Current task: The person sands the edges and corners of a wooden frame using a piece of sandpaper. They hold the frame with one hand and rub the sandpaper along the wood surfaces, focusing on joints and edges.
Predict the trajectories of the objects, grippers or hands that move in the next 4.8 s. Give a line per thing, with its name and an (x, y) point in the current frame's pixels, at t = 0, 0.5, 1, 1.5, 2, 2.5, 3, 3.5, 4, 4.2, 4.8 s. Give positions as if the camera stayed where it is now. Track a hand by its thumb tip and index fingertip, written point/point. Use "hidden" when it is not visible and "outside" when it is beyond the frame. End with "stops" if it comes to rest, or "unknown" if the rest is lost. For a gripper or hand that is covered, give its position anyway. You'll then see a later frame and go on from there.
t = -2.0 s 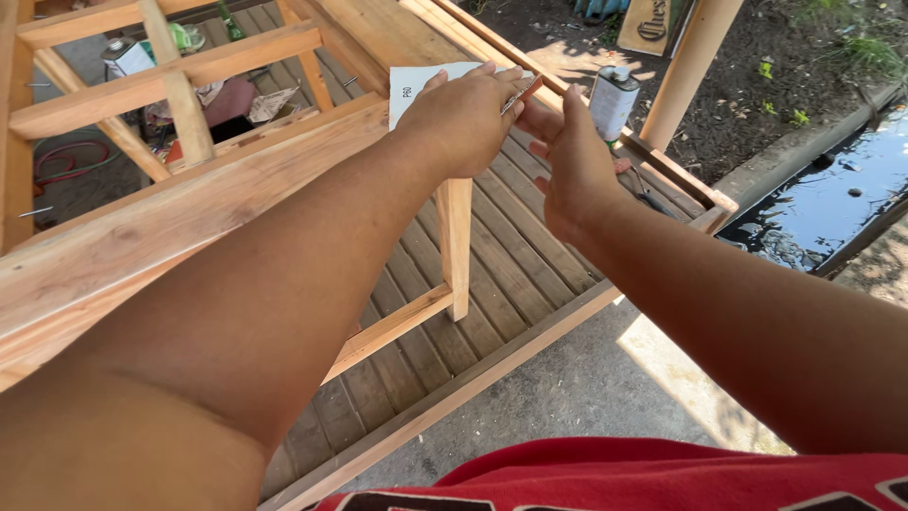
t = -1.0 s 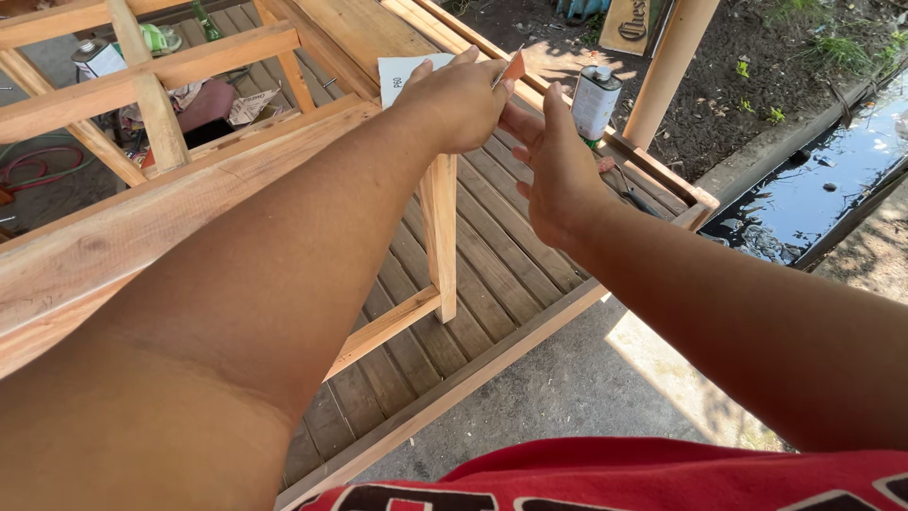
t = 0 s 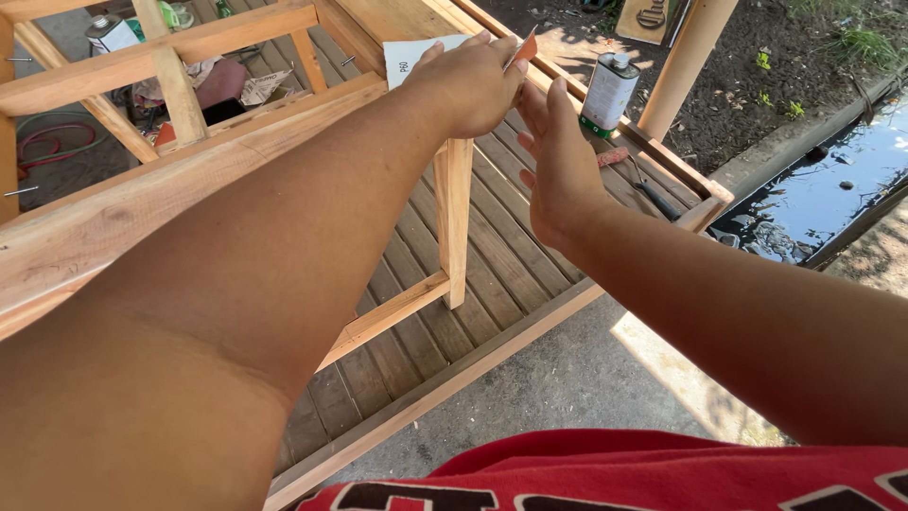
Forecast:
white and orange sandpaper sheet: (440, 57) (351, 112) (378, 91) (408, 63) (426, 79) (395, 55) (402, 91) (388, 88) (236, 147) (241, 144) (344, 95)
left hand: (519, 62)/(513, 36) (421, 120)/(414, 85) (447, 99)/(444, 67) (472, 73)/(463, 64) (495, 94)/(495, 65) (467, 62)/(460, 49) (456, 102)/(450, 103) (458, 87)/(455, 67) (309, 133)/(295, 109) (321, 132)/(310, 108) (408, 100)/(403, 71)
right hand: (560, 84)/(524, 84) (504, 123)/(534, 77) (494, 138)/(518, 86) (519, 102)/(555, 62) (590, 57)/(547, 66) (612, 56)/(576, 90) (614, 58)/(595, 81) (565, 58)/(549, 70) (505, 64)/(551, 50) (497, 73)/(540, 48) (458, 106)/(475, 72)

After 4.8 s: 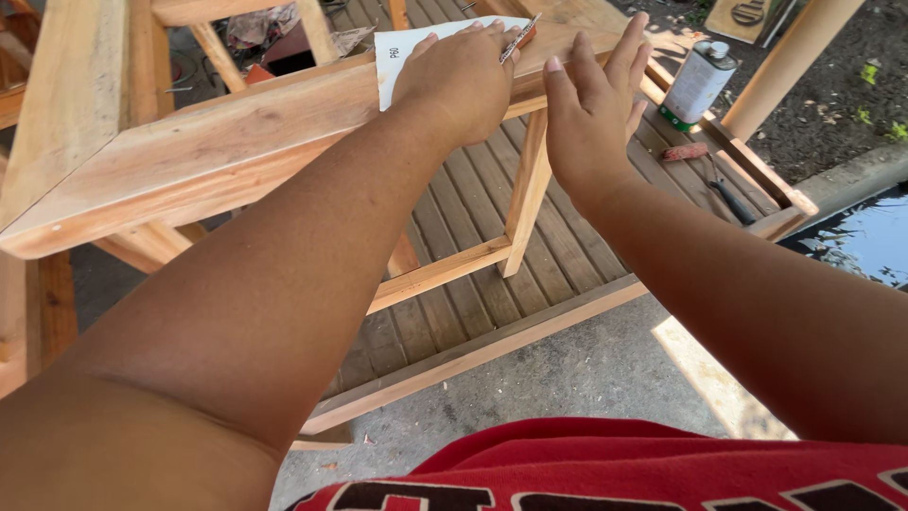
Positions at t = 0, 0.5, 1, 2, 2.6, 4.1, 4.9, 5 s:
white and orange sandpaper sheet: (443, 45) (312, 100) (397, 76) (419, 57) (456, 38) (505, 51) (537, 9) (533, 17)
left hand: (506, 56)/(503, 29) (382, 101)/(369, 72) (467, 93)/(472, 63) (476, 85)/(473, 73) (505, 62)/(521, 39) (535, 93)/(573, 49) (570, 40)/(591, 13) (560, 52)/(578, 36)
right hand: (555, 68)/(574, 38) (479, 88)/(486, 56) (479, 91)/(488, 55) (498, 72)/(517, 36) (497, 84)/(530, 58) (564, 90)/(615, 87) (559, 103)/(601, 115) (552, 99)/(599, 109)

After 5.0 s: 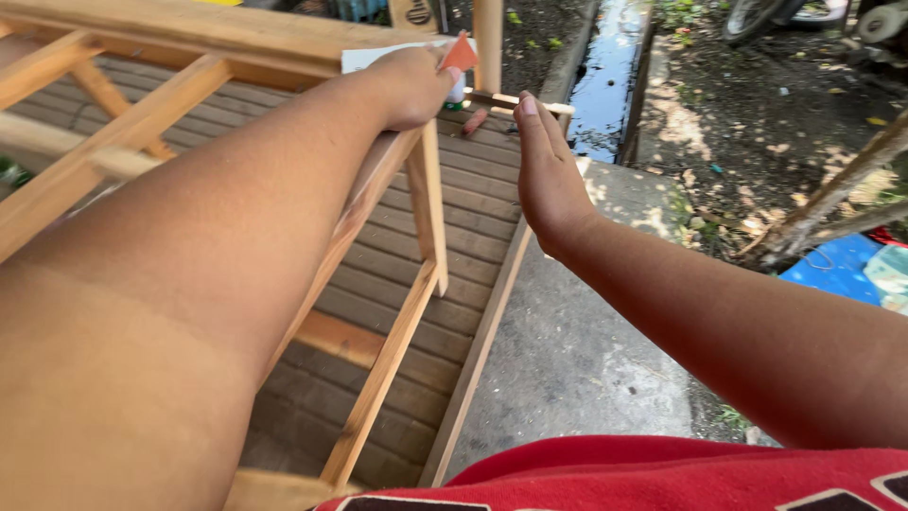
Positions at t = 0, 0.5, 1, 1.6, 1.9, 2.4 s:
white and orange sandpaper sheet: (404, 60) (435, 107) (415, 125) (394, 54) (391, 48) (382, 125)
left hand: (451, 75)/(444, 60) (496, 136)/(472, 94) (476, 143)/(460, 96) (444, 58)/(441, 38) (442, 56)/(432, 67) (438, 151)/(431, 104)
right hand: (528, 102)/(527, 99) (522, 127)/(526, 91) (533, 122)/(532, 101) (541, 105)/(548, 95) (538, 116)/(536, 106) (490, 146)/(473, 134)

